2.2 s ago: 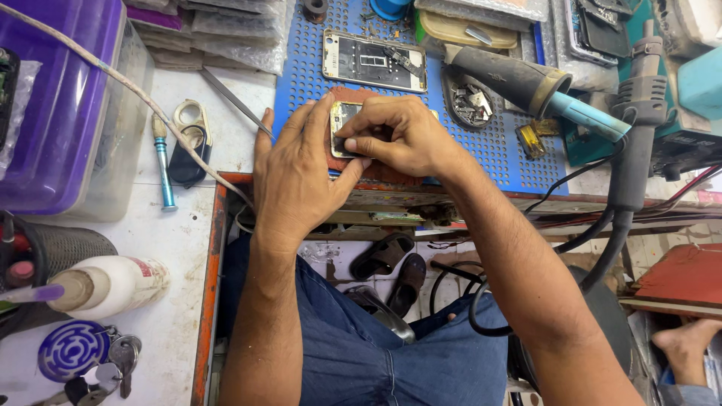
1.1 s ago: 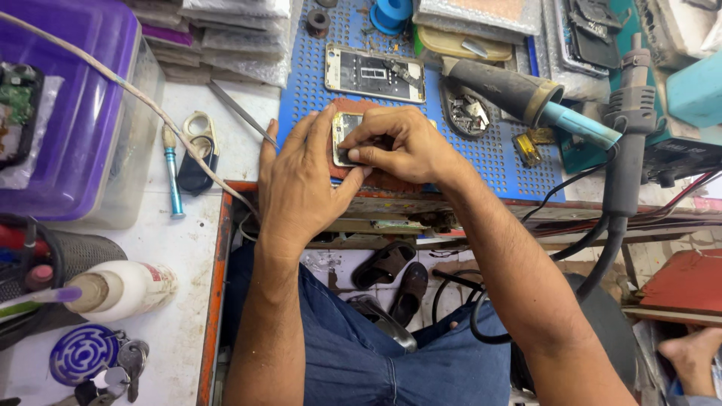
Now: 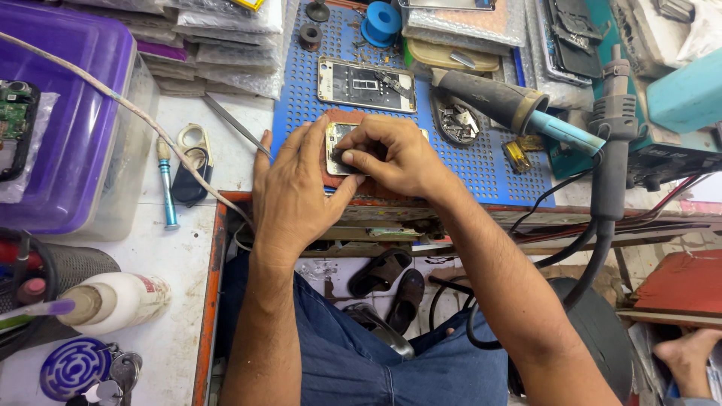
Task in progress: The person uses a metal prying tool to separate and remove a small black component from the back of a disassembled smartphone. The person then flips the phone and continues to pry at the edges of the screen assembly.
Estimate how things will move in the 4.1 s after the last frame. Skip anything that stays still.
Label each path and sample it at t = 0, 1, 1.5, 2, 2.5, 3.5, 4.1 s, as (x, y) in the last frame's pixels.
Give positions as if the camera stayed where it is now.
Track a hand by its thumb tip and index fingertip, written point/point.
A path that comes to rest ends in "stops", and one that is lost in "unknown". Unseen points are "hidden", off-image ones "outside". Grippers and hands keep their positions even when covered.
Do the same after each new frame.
white and gold smartphone screen assembly: (342, 143) (342, 142) (342, 144) (338, 153) stops
right hand: (349, 157)/(345, 147) (343, 171)/(341, 160) (339, 170)/(335, 158) (341, 138)/(343, 126) (336, 144)/(334, 129) (338, 134)/(335, 126) (338, 136)/(335, 126)

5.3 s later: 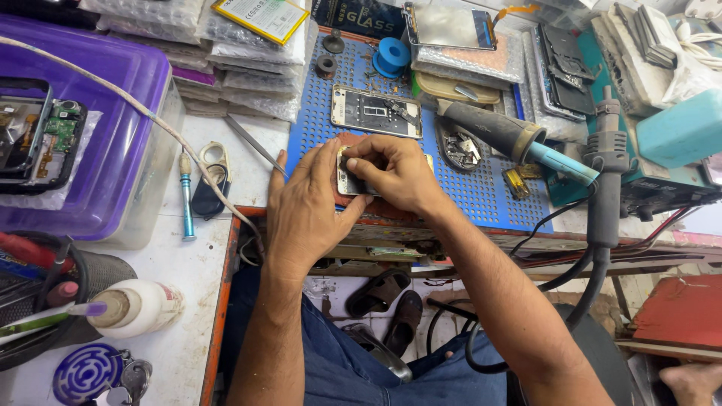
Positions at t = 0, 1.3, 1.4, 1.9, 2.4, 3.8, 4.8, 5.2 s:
right hand: (353, 163)/(352, 159) (352, 163)/(350, 154) (352, 160)/(350, 152) (356, 158)/(353, 149) (355, 156)/(354, 147) stops

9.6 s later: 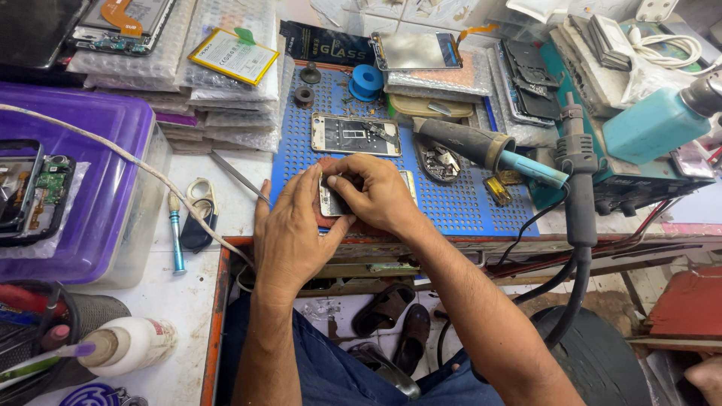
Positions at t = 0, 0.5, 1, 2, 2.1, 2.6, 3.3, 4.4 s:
white and gold smartphone screen assembly: (337, 201) (337, 202) (345, 198) (354, 201) (354, 199) (349, 201) (339, 201) (332, 201)
left hand: (351, 222)/(314, 166) (351, 220)/(313, 166) (319, 192)/(316, 179) (329, 187)/(312, 189) (329, 185)/(313, 188) (326, 185)/(311, 189) (303, 205)/(300, 209) (345, 219)/(297, 160)
right hand: (333, 183)/(332, 174) (334, 184)/(331, 175) (342, 172)/(337, 165) (344, 169)/(340, 162) (344, 169)/(340, 161) (341, 171)/(337, 161) (335, 180)/(334, 172) (335, 192)/(329, 181)

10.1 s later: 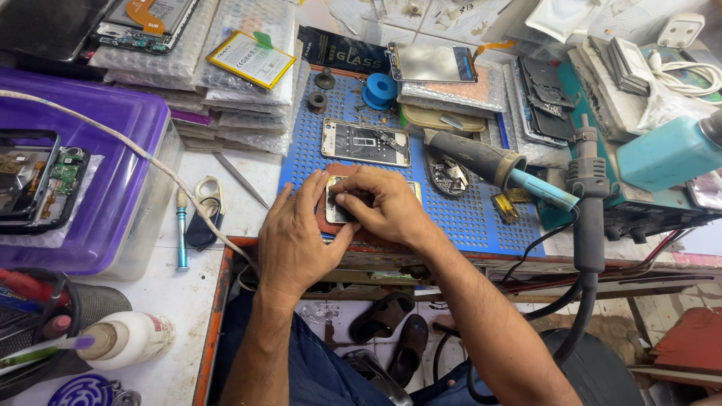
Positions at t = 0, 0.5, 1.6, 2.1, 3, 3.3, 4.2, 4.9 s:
white and gold smartphone screen assembly: (342, 208) (341, 208) (341, 192) (342, 190) (341, 197) stops
right hand: (341, 197)/(336, 187) (340, 200)/(336, 190) (340, 208)/(333, 196) (340, 213)/(332, 204) (341, 209)/(339, 203) (342, 206)/(340, 199) (347, 210)/(348, 200) (343, 211)/(339, 201)

